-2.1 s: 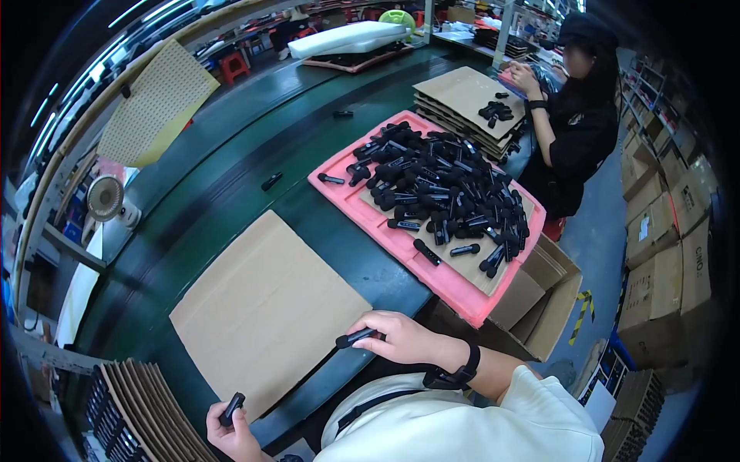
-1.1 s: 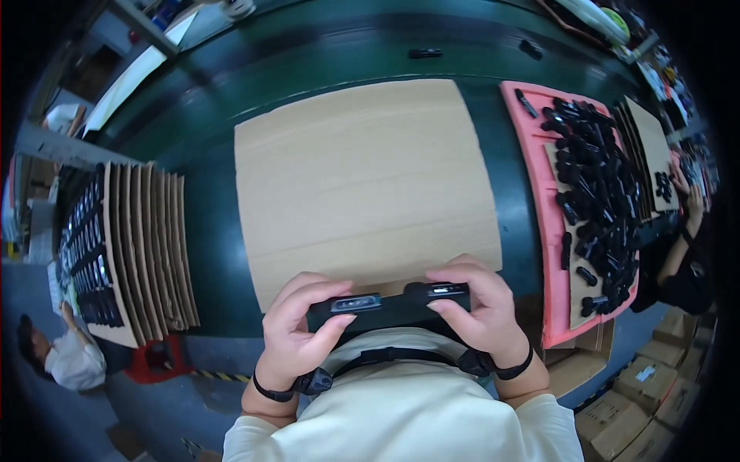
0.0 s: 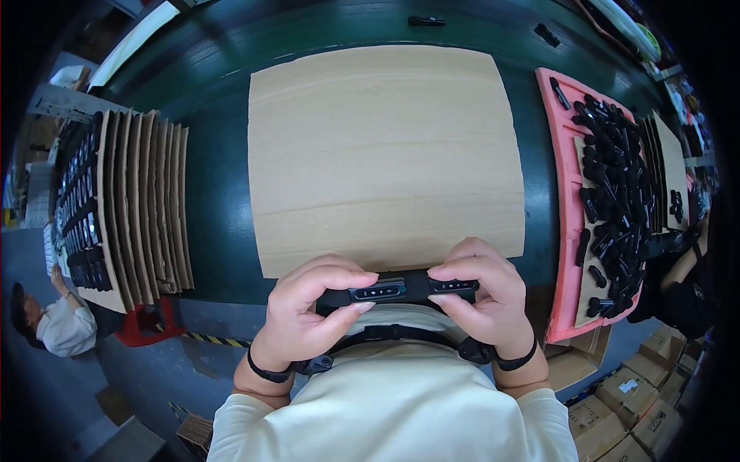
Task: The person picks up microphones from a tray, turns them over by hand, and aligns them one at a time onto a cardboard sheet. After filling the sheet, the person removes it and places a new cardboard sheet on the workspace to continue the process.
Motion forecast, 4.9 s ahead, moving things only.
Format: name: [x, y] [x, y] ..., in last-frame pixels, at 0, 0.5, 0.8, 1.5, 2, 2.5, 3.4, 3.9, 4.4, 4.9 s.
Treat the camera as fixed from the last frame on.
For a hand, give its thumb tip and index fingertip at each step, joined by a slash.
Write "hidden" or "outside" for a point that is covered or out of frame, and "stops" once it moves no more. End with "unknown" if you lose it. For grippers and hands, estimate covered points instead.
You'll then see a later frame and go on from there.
black clip-on microphone: [368, 292] [375, 294] [384, 287] [350, 247] [317, 213] [245, 200] [265, 86] stops
black clip-on microphone: [443, 285] [444, 289] [455, 278] [487, 251] [611, 268] [505, 221] [295, 78] [291, 90] [289, 85] [286, 83]
left hand: [366, 305]/[367, 280] [377, 299]/[379, 274] [377, 295]/[384, 276] [340, 252]/[342, 224] [304, 214]/[300, 182] [235, 194]/[237, 170] [268, 116]/[265, 104] [268, 117]/[264, 95] [269, 116]/[262, 74] [268, 114]/[261, 69]
right hand: [433, 297]/[436, 275] [439, 300]/[445, 280] [456, 296]/[458, 260] [473, 262]/[486, 239] [618, 265]/[625, 261] [500, 233]/[505, 198] [307, 106]/[300, 91] [301, 114]/[288, 75] [300, 110]/[284, 67] [297, 109]/[278, 61]

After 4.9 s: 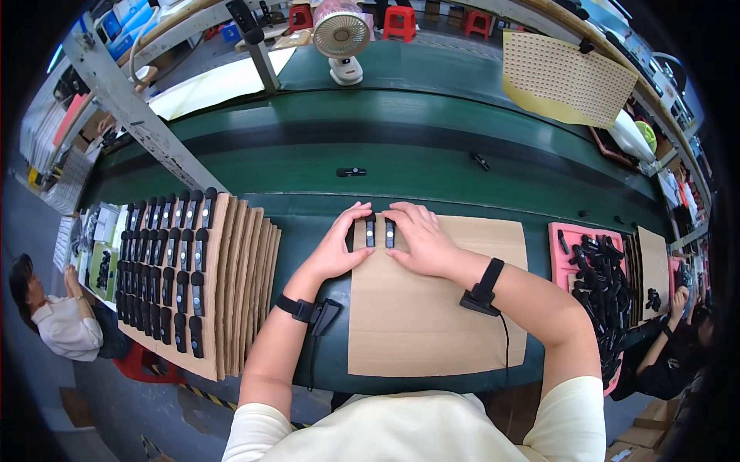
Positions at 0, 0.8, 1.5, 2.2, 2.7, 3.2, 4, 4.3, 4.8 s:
black clip-on microphone: [351, 172] [338, 171] [473, 309] [466, 314] [437, 280] [420, 245] [413, 232] stops
black clip-on microphone: [480, 162] [480, 162] [480, 162] [480, 162] [480, 162] [480, 162] [480, 162] [480, 162] [364, 162]
black clip-on microphone: [583, 213] [583, 213] [583, 213] [583, 213] [583, 213] [583, 213] [583, 213] [526, 199] [530, 216]
left hand: [369, 249]/[370, 212] [328, 180]/[325, 171] [438, 327]/[428, 298] [436, 327]/[437, 312] [386, 285]/[382, 270] [367, 250]/[356, 223] [333, 187]/[330, 172] [360, 156]/[363, 140] [361, 162]/[359, 156]
right hand: [394, 252]/[388, 214] [491, 316]/[496, 272] [450, 322]/[455, 299] [451, 328]/[460, 303] [436, 285]/[434, 266] [424, 268]/[420, 257] [475, 230]/[475, 210] [525, 213]/[525, 201] [528, 227]/[528, 219]

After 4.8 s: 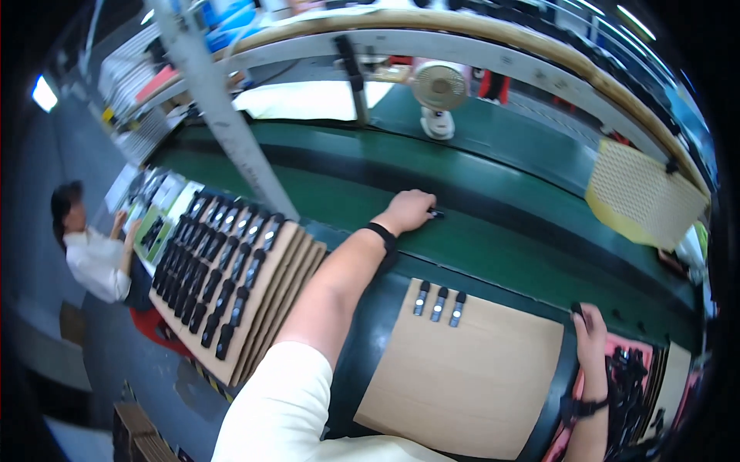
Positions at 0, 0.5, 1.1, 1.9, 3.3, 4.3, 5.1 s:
black clip-on microphone: [432, 214] [365, 357] [456, 419] [471, 414] [491, 406] [486, 333] [489, 306]
black clip-on microphone: [579, 313] [540, 435] [519, 437] [530, 420] [518, 413] [510, 335] [511, 317]
left hand: [429, 216]/[429, 209] [399, 313]/[400, 301] [438, 418]/[447, 399] [450, 419]/[457, 403] [466, 406]/[481, 392] [466, 345]/[474, 336] [474, 314]/[487, 288]
right hand: [575, 319]/[578, 310] [542, 416]/[551, 401] [492, 425]/[505, 409] [490, 424]/[503, 411] [487, 411]/[497, 399] [498, 348]/[497, 334] [496, 325]/[501, 294]

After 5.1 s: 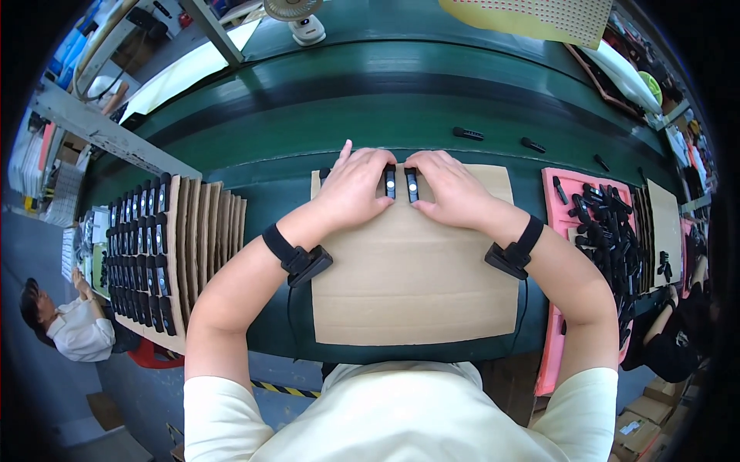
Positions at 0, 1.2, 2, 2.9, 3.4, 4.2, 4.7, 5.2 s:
black clip-on microphone: [468, 134] [430, 127] [448, 296] [453, 257] [433, 193] [432, 180] stops
black clip-on microphone: [533, 144] [533, 144] [533, 144] [533, 144] [533, 144] [533, 144] [416, 130] [423, 258]
left hand: [389, 197]/[391, 164] [352, 260]/[350, 218] [419, 305]/[418, 285] [411, 283]/[412, 259] [399, 278]/[400, 251] [401, 281]/[400, 255] [401, 282]/[402, 255] [406, 287]/[407, 245]
right hand: [419, 202]/[410, 167] [446, 142]/[447, 132] [438, 307]/[446, 282] [453, 270]/[447, 247] [442, 215]/[436, 204] [445, 163]/[445, 148] [438, 136]/[440, 129] [456, 270]/[456, 249]

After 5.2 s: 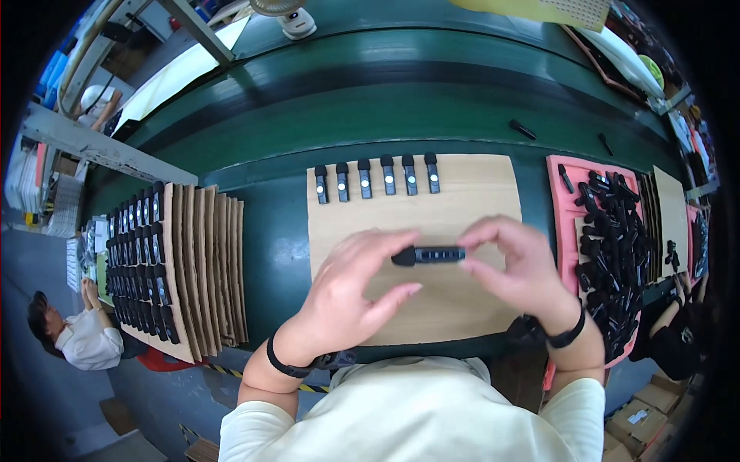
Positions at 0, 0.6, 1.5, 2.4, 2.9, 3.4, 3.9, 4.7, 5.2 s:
black clip-on microphone: [428, 255] [458, 292] [462, 258] [457, 172] [455, 165] stops
black clip-on microphone: [523, 129] [523, 129] [523, 129] [523, 129] [523, 129] [523, 129] [412, 118] [455, 282] [459, 305]
left hand: [411, 282]/[410, 240] [428, 302]/[430, 282] [420, 284]/[421, 251] [407, 283]/[407, 252] [405, 286]/[404, 256] [406, 287]/[407, 255] [400, 298]/[399, 264] [422, 304]/[423, 270] [439, 318]/[440, 294]
right hand: [461, 262]/[461, 241] [461, 305]/[471, 282] [462, 269]/[459, 243] [463, 197]/[459, 184] [462, 139]/[463, 128] [454, 127]/[457, 121] [430, 132]/[434, 122] [465, 299]/[462, 280] [466, 318]/[475, 295]

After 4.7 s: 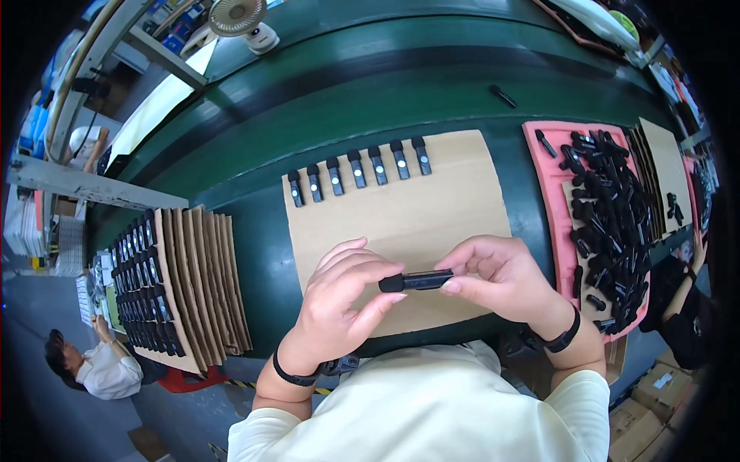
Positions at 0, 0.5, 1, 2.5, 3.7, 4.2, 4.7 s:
black clip-on microphone: [416, 281] [431, 301] [435, 288] [447, 160] [436, 148] stops
black clip-on microphone: [503, 96] [503, 96] [503, 96] [503, 96] [395, 98] [431, 284] [446, 286]
left hand: [400, 301]/[395, 269] [420, 313]/[416, 290] [419, 301]/[423, 282] [406, 283]/[404, 255] [381, 283]/[375, 248] [415, 299]/[415, 270] [432, 313]/[423, 276]
right hand: [444, 293]/[439, 273] [448, 311]/[452, 287] [441, 303]/[445, 277] [457, 184]/[451, 173] [439, 117]/[423, 117] [452, 308]/[447, 281] [438, 301]/[441, 278]

